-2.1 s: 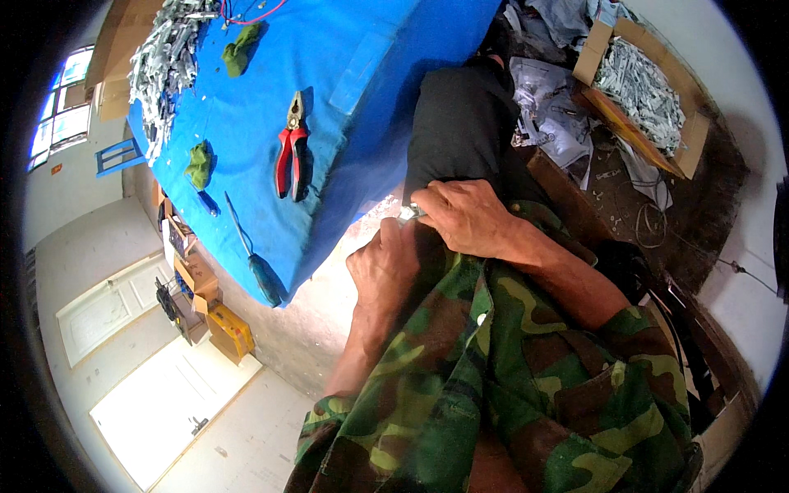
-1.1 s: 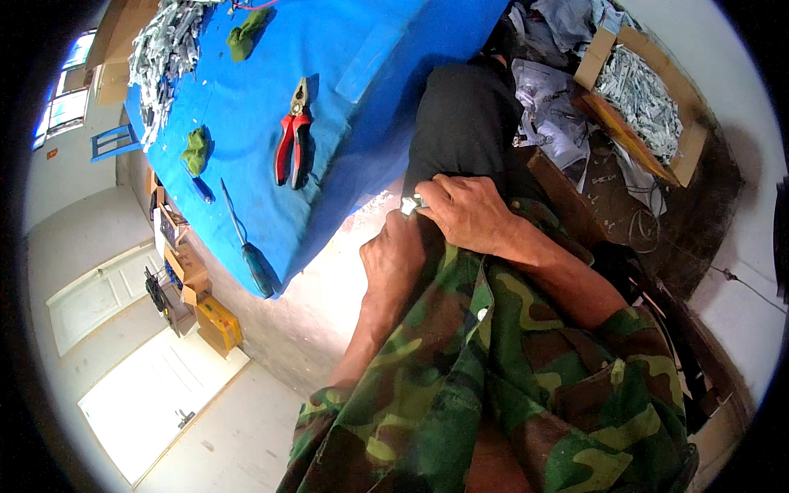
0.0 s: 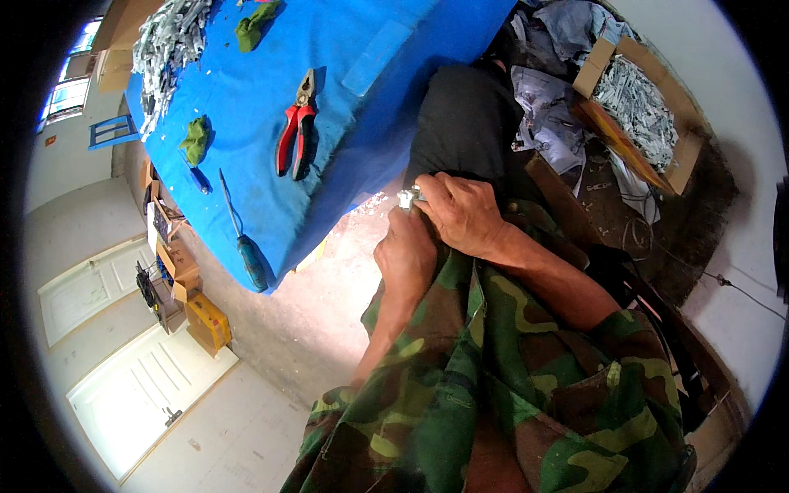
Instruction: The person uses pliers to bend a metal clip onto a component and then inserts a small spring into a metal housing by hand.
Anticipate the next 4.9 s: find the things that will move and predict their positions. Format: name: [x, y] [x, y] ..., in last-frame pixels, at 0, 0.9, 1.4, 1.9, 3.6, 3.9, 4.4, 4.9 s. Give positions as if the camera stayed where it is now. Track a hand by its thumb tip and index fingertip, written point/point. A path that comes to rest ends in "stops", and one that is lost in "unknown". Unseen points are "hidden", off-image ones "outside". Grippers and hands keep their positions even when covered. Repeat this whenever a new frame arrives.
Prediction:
small grey metal housing: [413, 196] [416, 201] [418, 207] [416, 210] [417, 218] [417, 216] [421, 223] [421, 222]
white-grey slotted strip piece: [404, 201] [405, 206] [402, 215] [399, 219] [393, 224] [391, 227] [391, 229] [387, 233]
left hand: [415, 213]/[407, 218] [413, 218]/[406, 220] [401, 224]/[397, 208] [401, 226]/[396, 211] [394, 223]/[392, 217] [399, 221]/[394, 220] stops
right hand: [421, 203]/[425, 188] [425, 204]/[424, 187] [424, 211]/[420, 195] [426, 215]/[413, 195] [421, 222]/[413, 226] [424, 216]/[411, 222] [428, 218]/[429, 236] [427, 212]/[427, 235]

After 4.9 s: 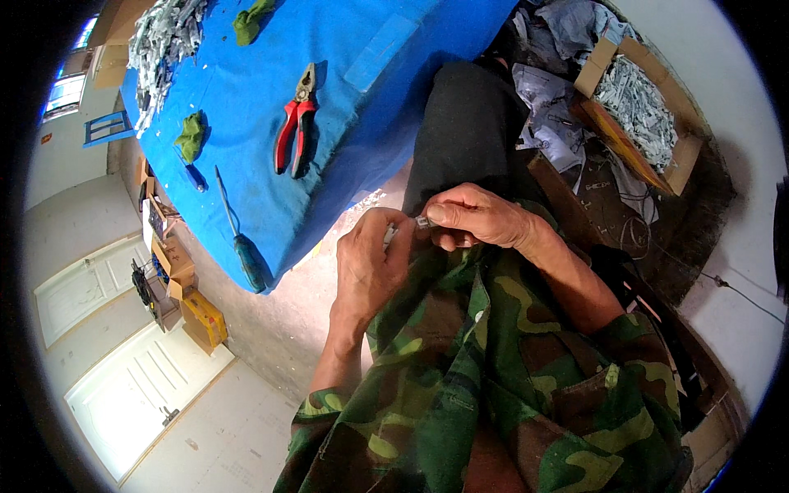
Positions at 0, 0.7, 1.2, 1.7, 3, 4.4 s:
small grey metal housing: [424, 222] [411, 209] [412, 206] [419, 208] [418, 199] [429, 194]
white-grey slotted strip piece: [390, 233] [382, 240] [387, 238] [388, 234] [348, 238] [326, 229]
left hand: [406, 225]/[400, 223] [401, 220]/[395, 211] [400, 222]/[396, 211] [400, 216]/[396, 212] [356, 225]/[353, 220] [287, 213]/[322, 191]
right hand: [431, 212]/[430, 235] [420, 206]/[411, 210] [418, 208]/[412, 201] [416, 217]/[411, 199] [433, 196]/[415, 201] [442, 186]/[420, 201]

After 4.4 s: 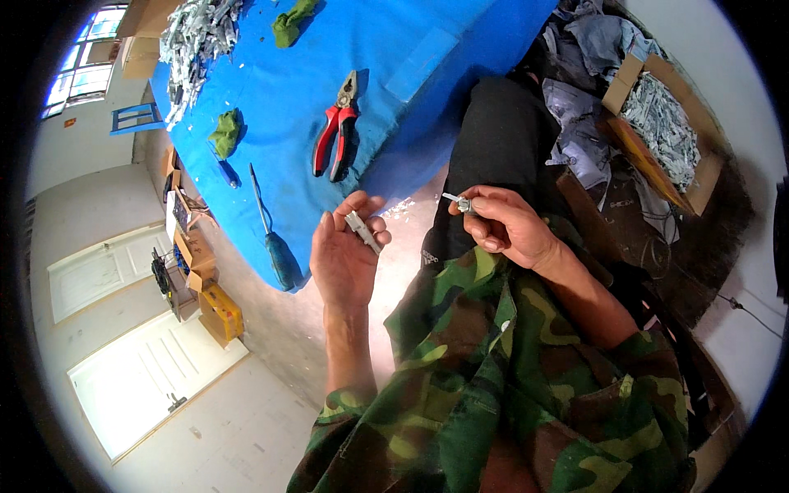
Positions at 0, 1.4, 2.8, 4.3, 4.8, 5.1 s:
left hand: [324, 213]/[360, 195] [422, 184]/[415, 168] [442, 194]/[431, 209] [423, 195]/[418, 217] [405, 193]/[409, 219] [397, 211]/[403, 229]
right hand: [477, 198]/[454, 211] [468, 194]/[458, 210] [474, 201]/[461, 204] [465, 221]/[451, 202] stops

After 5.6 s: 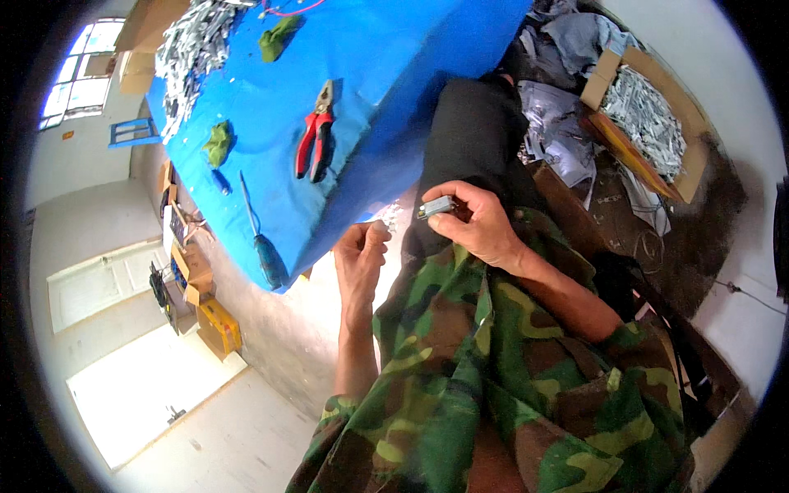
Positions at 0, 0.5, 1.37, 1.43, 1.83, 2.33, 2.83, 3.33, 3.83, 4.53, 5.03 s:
small grey metal housing: [436, 207] [447, 206] [495, 176] [496, 172] [465, 170] [435, 215] [438, 227] [437, 232] [438, 241] [432, 226] [437, 220]
left hand: [379, 223]/[385, 235] [354, 250]/[362, 252] [569, 148]/[556, 115] [537, 152]/[527, 125] [470, 197]/[458, 181] [440, 227]/[432, 218] [445, 241]/[442, 231] [442, 246]/[438, 233] [444, 257]/[440, 244] [438, 240]/[434, 232] [438, 241]/[428, 230]
right hand: [433, 221]/[427, 203] [430, 213]/[430, 223] [492, 171]/[482, 187] [496, 168]/[485, 184] [470, 166]/[458, 182] [452, 199]/[431, 207] [450, 211]/[437, 214] [449, 208]/[439, 214] [446, 220]/[441, 225] [443, 221]/[434, 219] [451, 212]/[440, 215]

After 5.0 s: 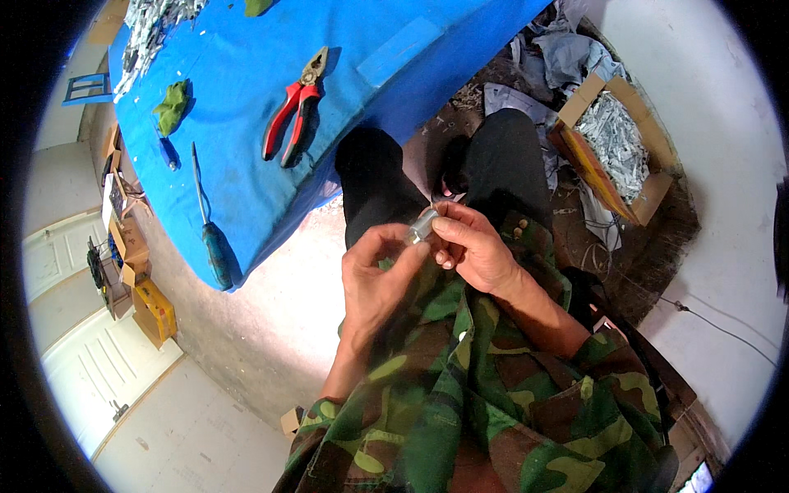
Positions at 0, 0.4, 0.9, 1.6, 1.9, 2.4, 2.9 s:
small grey metal housing: [423, 226] [419, 229] [412, 232] [407, 232] [398, 238] hidden hidden
left hand: [422, 249]/[410, 234] [417, 246]/[407, 236] [409, 244]/[402, 231] [412, 245]/[402, 231] [401, 243]/[397, 234] [338, 305]/[343, 308] [232, 293]/[237, 290]
right hand: [441, 220]/[426, 220] [436, 223]/[423, 227] [430, 229]/[416, 233] [426, 235]/[415, 243] [413, 245]/[407, 253] [397, 261]/[395, 265] [396, 260]/[395, 264]

